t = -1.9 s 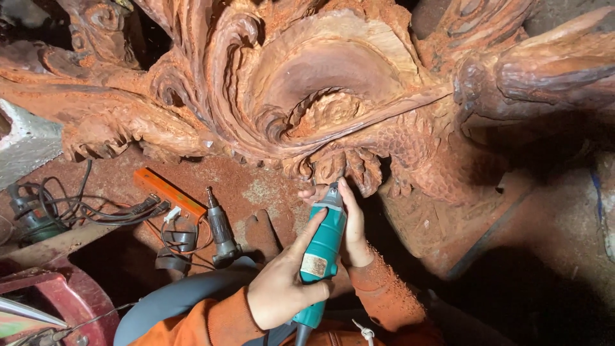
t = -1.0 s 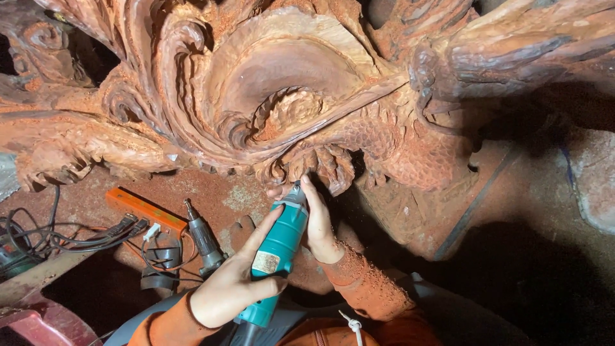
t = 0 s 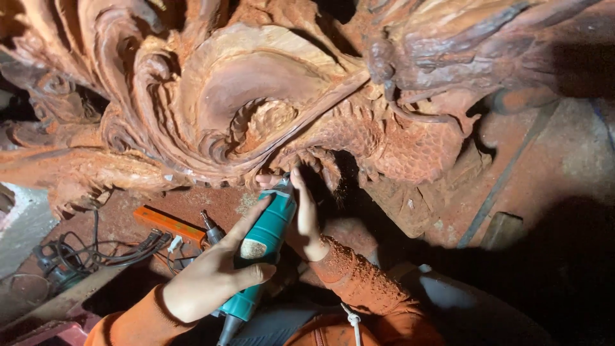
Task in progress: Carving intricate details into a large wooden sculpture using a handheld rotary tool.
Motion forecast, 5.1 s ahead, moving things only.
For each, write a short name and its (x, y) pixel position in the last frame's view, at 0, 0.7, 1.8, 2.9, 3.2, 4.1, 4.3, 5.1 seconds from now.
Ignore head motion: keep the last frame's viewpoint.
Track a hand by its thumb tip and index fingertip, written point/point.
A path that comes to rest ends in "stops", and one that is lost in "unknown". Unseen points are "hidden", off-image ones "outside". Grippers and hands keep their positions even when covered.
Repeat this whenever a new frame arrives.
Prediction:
teal rotary tool: (261, 245) (261, 241) (254, 262) (316, 252) (318, 255) (287, 243) stops
left hand: (265, 278)/(273, 198) (266, 268)/(273, 195) (258, 296)/(261, 218) (320, 286)/(298, 213) (321, 289)/(302, 215) (281, 284)/(291, 209) (282, 282)/(290, 205) (278, 279)/(286, 205)
right hand: (301, 175)/(267, 174) (300, 173)/(265, 180) (289, 186)/(262, 206) (319, 179)/(310, 188) (323, 179)/(309, 198) (318, 174)/(313, 183) (319, 175)/(314, 183) (312, 171)/(308, 185)

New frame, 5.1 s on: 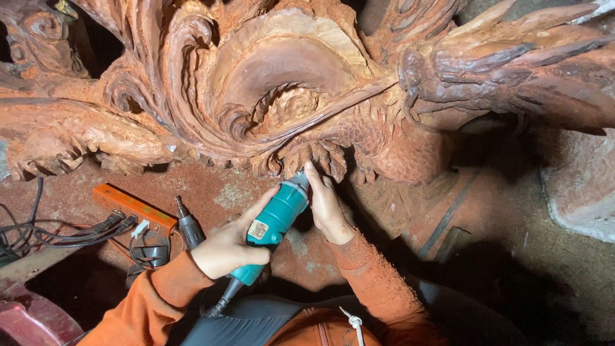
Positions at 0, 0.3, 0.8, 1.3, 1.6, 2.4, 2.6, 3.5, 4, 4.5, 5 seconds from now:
teal rotary tool: (273, 226) (276, 225) (305, 260) (306, 247) (305, 247) (302, 251) (302, 252) (324, 258) (326, 261) (319, 256) (317, 259)
left hand: (271, 260)/(283, 188) (276, 258)/(285, 187) (318, 293)/(293, 224) (316, 278)/(297, 209) (313, 276)/(298, 207) (305, 283)/(299, 209) (304, 283)/(299, 209) (334, 285)/(310, 215) (334, 291)/(313, 218) (325, 286)/(310, 214) (322, 290)/(306, 218)
right hand: (307, 159)/(298, 172) (306, 159)/(299, 177) (310, 185)/(300, 202) (319, 177)/(309, 192) (318, 176)/(309, 191) (320, 181)/(303, 194) (322, 182)/(300, 199) (328, 184)/(308, 200) (331, 187)/(308, 204) (330, 182)/(307, 200) (324, 186)/(304, 205)

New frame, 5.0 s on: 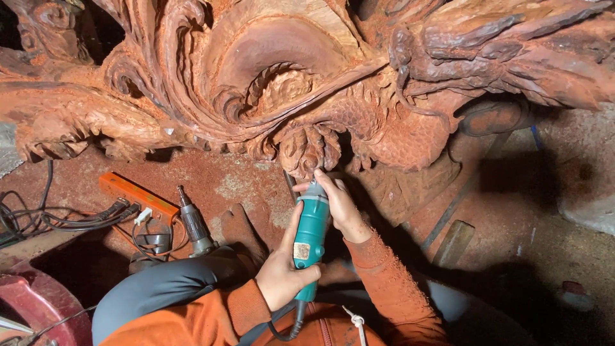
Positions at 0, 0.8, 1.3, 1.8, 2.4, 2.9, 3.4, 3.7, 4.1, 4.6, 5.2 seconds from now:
teal rotary tool: (309, 243) (312, 241) (328, 238) (363, 234) (364, 232) (363, 232) (331, 249) (347, 241) (354, 235) (347, 237) (348, 241)
left hand: (312, 272)/(300, 202) (319, 267)/(303, 197) (340, 269)/(314, 198) (370, 243)/(387, 234) (380, 235)/(388, 242) (379, 236)/(386, 240) (341, 266)/(344, 266) (359, 255)/(364, 254) (367, 237)/(374, 245) (364, 238)/(367, 247) (360, 244)/(366, 251)
right hand: (318, 171)/(298, 191) (323, 168)/(307, 180) (333, 167)/(317, 173) (345, 162)/(338, 186) (344, 163)/(339, 189) (342, 147)/(346, 180) (323, 175)/(314, 202) (331, 167)/(323, 193) (338, 159)/(330, 188) (324, 155)/(321, 184) (322, 160)/(322, 188)

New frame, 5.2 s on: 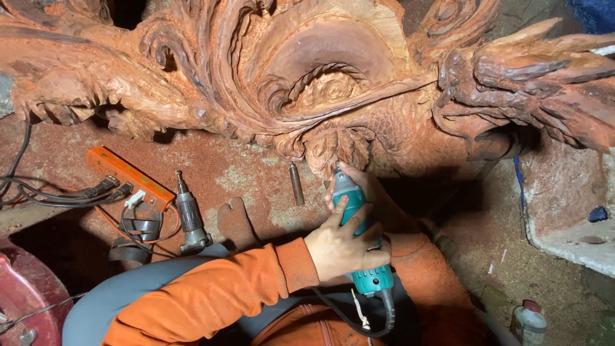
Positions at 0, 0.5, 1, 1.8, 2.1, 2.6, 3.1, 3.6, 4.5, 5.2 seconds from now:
teal rotary tool: (360, 236) (358, 238) (355, 243) (288, 229) (283, 221) (281, 219) (287, 227) (305, 233) (301, 231) (307, 226)
left hand: (376, 240)/(384, 246) (366, 250)/(377, 248) (368, 257)/(377, 251) (307, 252)/(291, 192) (297, 246)/(291, 184) (294, 245)/(288, 184) (299, 252)/(293, 192) (314, 255)/(295, 198) (310, 254)/(295, 195) (313, 251)/(306, 190)
right hand: (339, 156)/(334, 184) (340, 162)/(333, 187) (337, 173)/(329, 196) (314, 165)/(298, 178) (316, 161)/(305, 167) (319, 162)/(304, 164) (321, 168)/(305, 172) (323, 167)/(306, 182) (325, 168)/(304, 184) (341, 168)/(314, 181)

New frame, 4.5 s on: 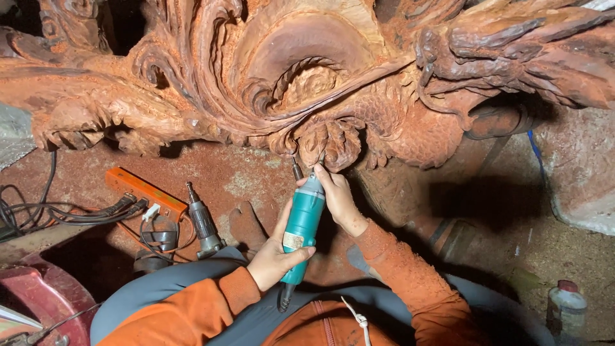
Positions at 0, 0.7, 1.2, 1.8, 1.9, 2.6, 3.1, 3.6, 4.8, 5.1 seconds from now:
teal rotary tool: (301, 232) (307, 226) (314, 217) (324, 206) (326, 204) (322, 203) (322, 205) (322, 209) (323, 222) (323, 221)
left hand: (310, 252)/(292, 197) (313, 249)/(302, 191) (324, 235)/(309, 201) (335, 225)/(322, 196) (334, 223)/(322, 193) (333, 219)/(319, 193) (337, 222)/(322, 196) (337, 225)/(319, 198) (342, 238)/(325, 211) (341, 237)/(324, 211)
right hand: (318, 167)/(301, 186) (335, 166)/(311, 182) (321, 177)/(323, 191) (333, 175)/(332, 182) (336, 175)/(334, 182) (327, 175)/(328, 175) (325, 176)/(324, 176) (322, 178)/(325, 182) (318, 181)/(322, 191) (316, 182)/(319, 190)

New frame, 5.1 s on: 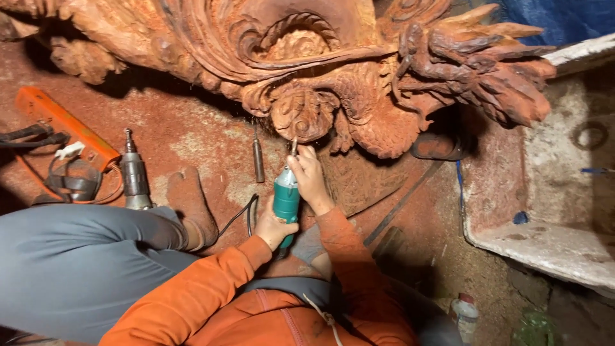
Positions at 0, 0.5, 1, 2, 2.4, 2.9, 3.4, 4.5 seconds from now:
teal rotary tool: (285, 205) (292, 207) (288, 210) (273, 218) (277, 203) (277, 198) (276, 203) (236, 173)
left hand: (299, 226)/(286, 200) (304, 230)/(293, 207) (304, 233)/(293, 208) (282, 241)/(275, 213) (296, 227)/(279, 201) (295, 222)/(277, 197) (287, 221)/(276, 199) (249, 207)/(238, 143)
right hand: (289, 158)/(289, 170) (299, 157)/(297, 171) (291, 156)/(287, 171) (284, 163)/(269, 165) (300, 148)/(281, 162) (298, 142)/(279, 156) (297, 142)/(280, 157) (268, 119)/(254, 126)

